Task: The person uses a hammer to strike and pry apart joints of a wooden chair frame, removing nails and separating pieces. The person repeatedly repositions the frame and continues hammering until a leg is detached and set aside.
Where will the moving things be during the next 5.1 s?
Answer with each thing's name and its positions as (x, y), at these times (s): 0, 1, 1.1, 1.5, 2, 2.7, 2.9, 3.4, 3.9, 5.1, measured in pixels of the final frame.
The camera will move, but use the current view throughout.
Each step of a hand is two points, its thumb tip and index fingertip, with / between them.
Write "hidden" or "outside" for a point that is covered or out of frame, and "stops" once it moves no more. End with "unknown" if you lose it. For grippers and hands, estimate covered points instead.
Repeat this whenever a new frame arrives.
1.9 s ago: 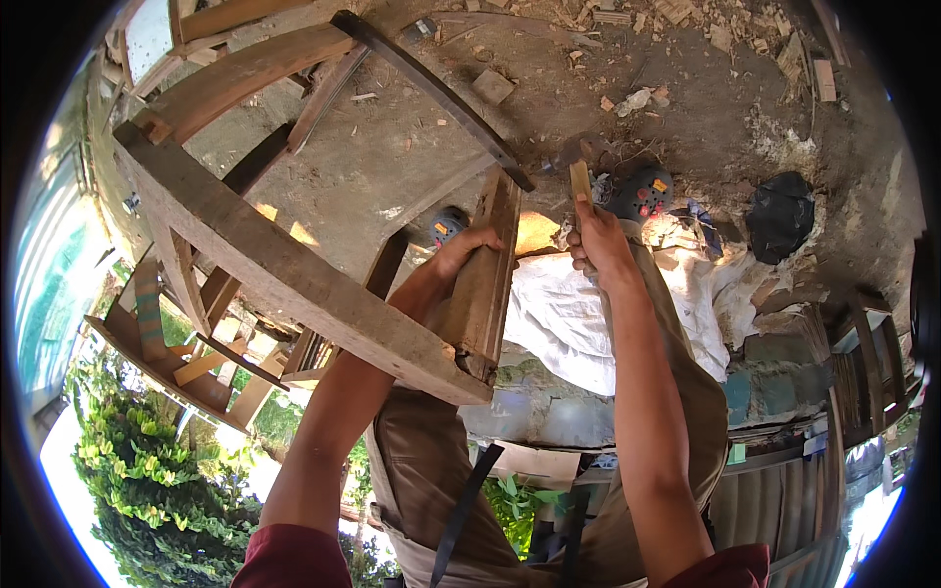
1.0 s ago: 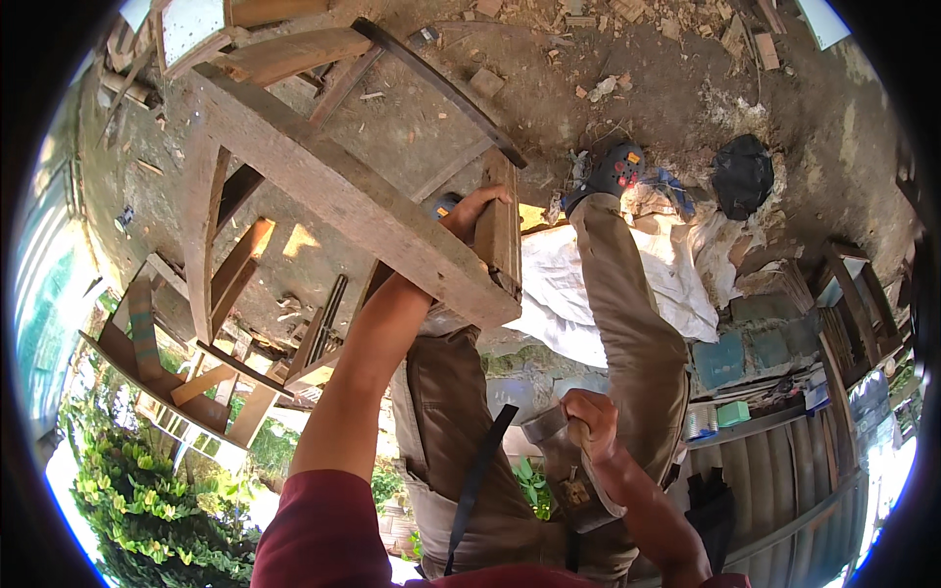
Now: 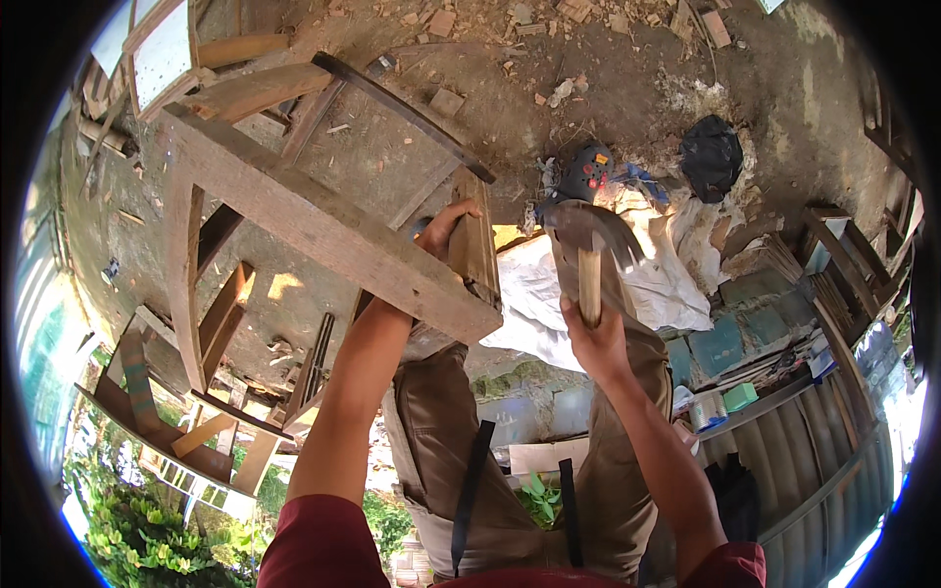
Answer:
claw hammer with wooden handle: (590, 276) (568, 158) (593, 136) (568, 161) (547, 164) (532, 164) (572, 140) (542, 172) (597, 144) (549, 173)
wooden chair frame: (326, 228) (293, 284) (292, 284) (293, 285) (290, 306) (288, 321) (292, 328) stops
left hand: (476, 207)/(485, 216) (473, 222)/(482, 229) (474, 222)/(482, 229) (460, 179)/(477, 197) (475, 184)/(483, 193) (472, 184)/(483, 193) (475, 184)/(484, 191) (475, 186)/(485, 193) (470, 191)/(479, 197) (470, 187)/(476, 196)
right hand: (564, 298)/(572, 322) (569, 164)/(560, 191) (584, 150)/(568, 174) (566, 166)/(557, 191) (551, 173)/(546, 198) (548, 165)/(547, 193) (565, 153)/(555, 179) (555, 172)/(548, 200) (584, 162)/(566, 182) (549, 179)/(551, 209)

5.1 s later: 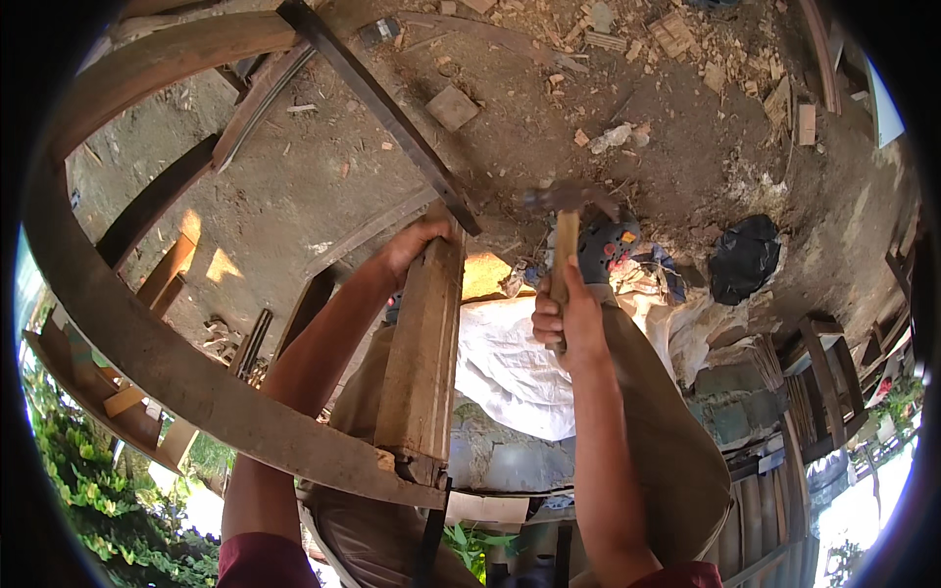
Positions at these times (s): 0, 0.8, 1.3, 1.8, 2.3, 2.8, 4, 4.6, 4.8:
claw hammer with wooden handle: (566, 241) (521, 232) (569, 200) (547, 228) (645, 282) (456, 571) (459, 488) (641, 391) (614, 385)
wooden chair frame: (203, 397) (183, 348) (185, 359) (193, 344) (227, 257) (208, 290) (204, 285) (188, 318) (188, 303)
left hand: (455, 225)/(460, 234) (455, 221)/(462, 229) (448, 224)/(453, 233) (453, 223)/(460, 229) (306, 252)/(340, 240) (141, 251)/(175, 258) (158, 245)/(166, 279) (158, 357)/(214, 320) (163, 350)/(218, 323)
right hand: (564, 248)/(554, 289) (551, 240)/(533, 274) (546, 223)/(523, 262) (536, 232)/(528, 274) (605, 318)/(606, 337) (481, 559)/(491, 554) (502, 510)/(514, 494) (596, 433)/(598, 451) (583, 437)/(586, 457)

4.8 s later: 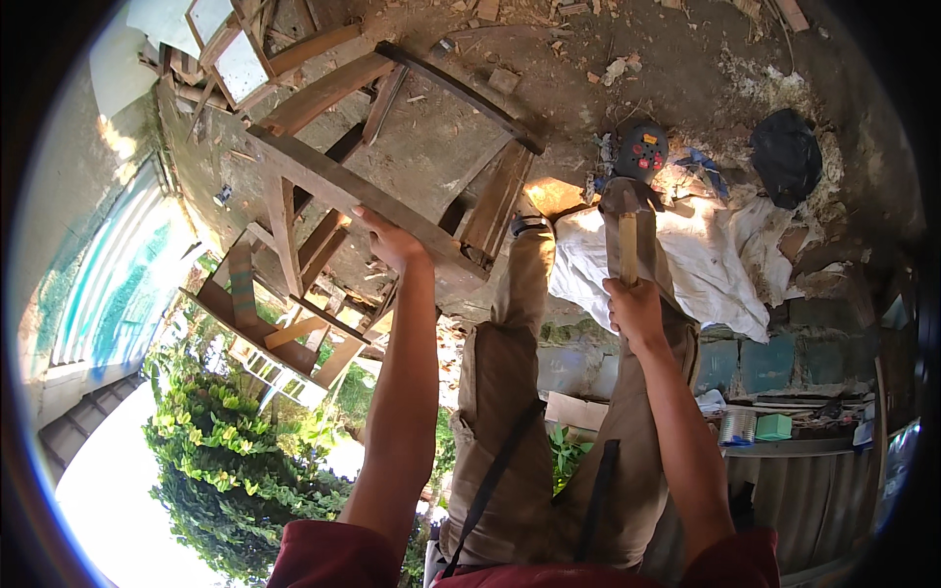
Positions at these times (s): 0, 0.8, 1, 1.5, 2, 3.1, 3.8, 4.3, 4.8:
claw hammer with wooden handle: (628, 244) (656, 232) (654, 227) (651, 221) (636, 159) (663, 22) outside (576, 89) (563, 24)
wooden chair frame: (365, 200) (363, 196) (368, 196) (373, 188) (361, 175) (354, 181) (390, 213) stops
left hand: (354, 208)/(380, 215) (348, 205)/(387, 213) (347, 198)/(394, 206) (355, 193)/(400, 201) (314, 173)/(370, 178) (345, 191)/(368, 202) (378, 248)/(384, 242) (417, 269)/(423, 255) (438, 232)/(407, 257)
right hand: (608, 286)/(613, 304) (632, 272)/(640, 283) (634, 262)/(641, 274) (643, 261)/(651, 280) (625, 208)/(632, 225) (703, 68)/(725, 79) outside (546, 57)/(542, 52) outside

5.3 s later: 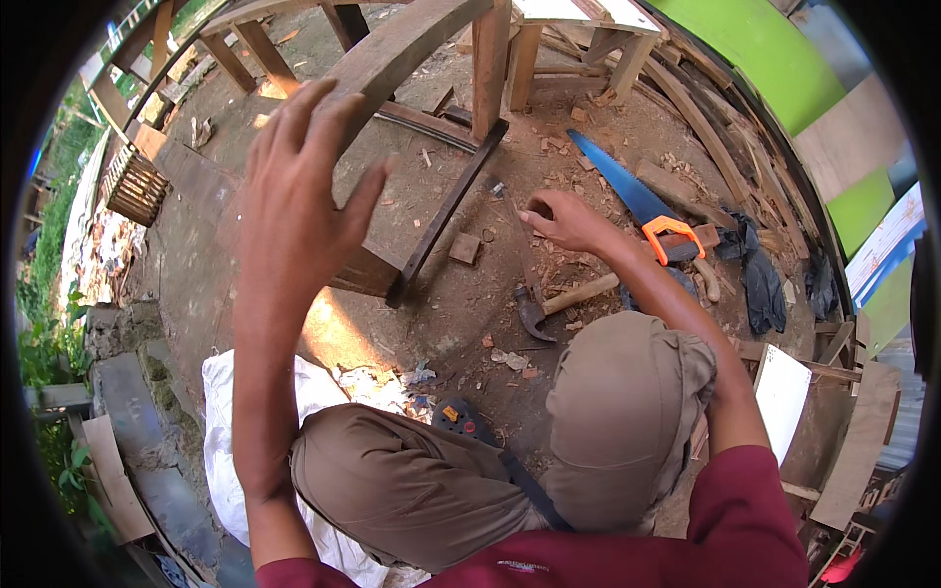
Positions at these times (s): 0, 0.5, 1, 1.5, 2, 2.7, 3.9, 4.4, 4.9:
wooden chair frame: (390, 59) (390, 59) (357, 88) (344, 102) (374, 114) (338, 112) (334, 197) (338, 180) (332, 181)
left hand: (385, 163)/(369, 98) (448, 226)/(425, 209) (455, 228)/(437, 231) (455, 228)/(439, 227) (460, 235)/(442, 235) (342, 326)/(335, 333) (277, 404)/(260, 369) (260, 410)/(246, 377) (259, 401)/(241, 368)
right hand: (527, 219)/(534, 215) (525, 276)/(533, 274) (519, 271)/(524, 272) (514, 241)/(513, 227) (475, 208)/(471, 180) (475, 74)/(508, 33) (479, 139)/(497, 101) (472, 142)/(487, 108) (469, 144)/(484, 106)

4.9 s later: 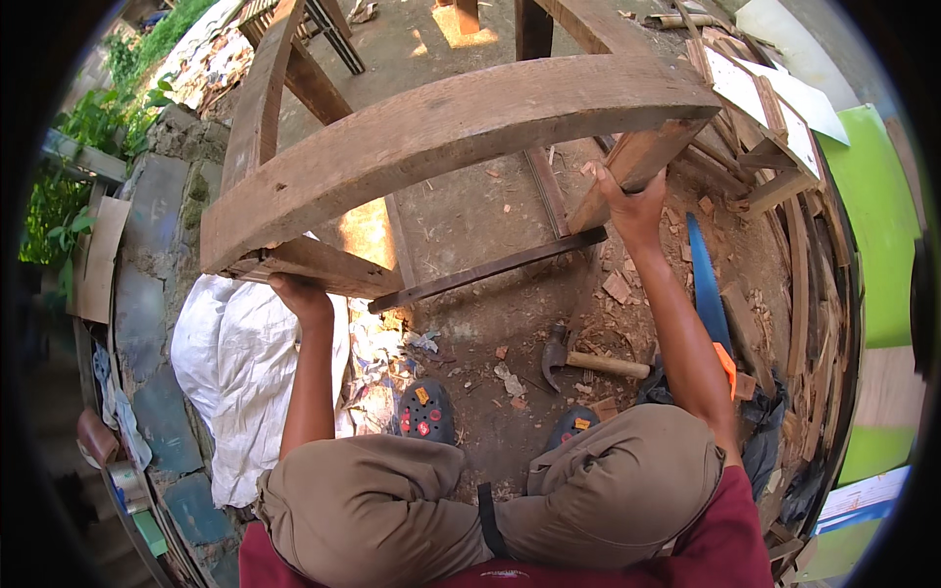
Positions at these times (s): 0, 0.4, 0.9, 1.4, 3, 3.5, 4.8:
wooden chair frame: (456, 125) (454, 112) (454, 130) (468, 254) (503, 243) (502, 243) (482, 245)
left hand: (269, 279)/(271, 237) (273, 276)/(276, 234) (204, 99)/(218, 121) (269, 86)/(277, 130) (279, 101)/(276, 149) (280, 99)/(277, 146) (277, 91)/(278, 141)
right hand: (600, 171)/(633, 145) (598, 170)/(632, 144) outside/(698, 12) (550, 25)/(599, 26) (563, 41)/(606, 37) (564, 42)/(605, 36) (559, 35)/(603, 30)

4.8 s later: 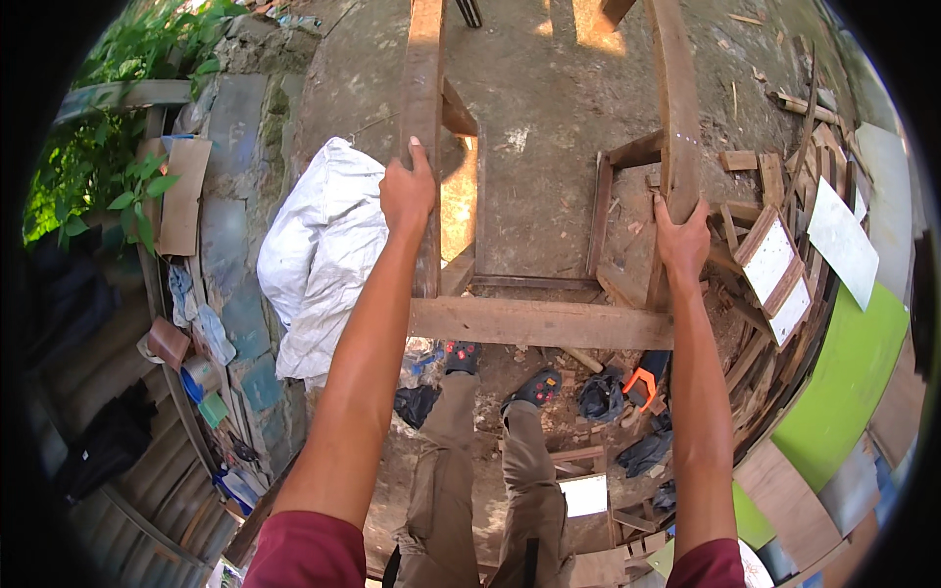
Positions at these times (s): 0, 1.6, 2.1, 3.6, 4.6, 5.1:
wooden chair frame: (537, 320) (533, 342) (534, 337) (528, 336) (563, 248) (563, 248)
left hand: (416, 142)/(406, 168) (413, 162)/(407, 186) (415, 165)/(414, 185) (411, 150)/(404, 175) (583, 451)/(598, 444) (620, 424)/(621, 417)
right hand: (660, 200)/(696, 201) (657, 213)/(691, 213) (657, 216)/(692, 212) (656, 204)/(693, 206) (571, 485)/(577, 484) (625, 456)/(617, 464)

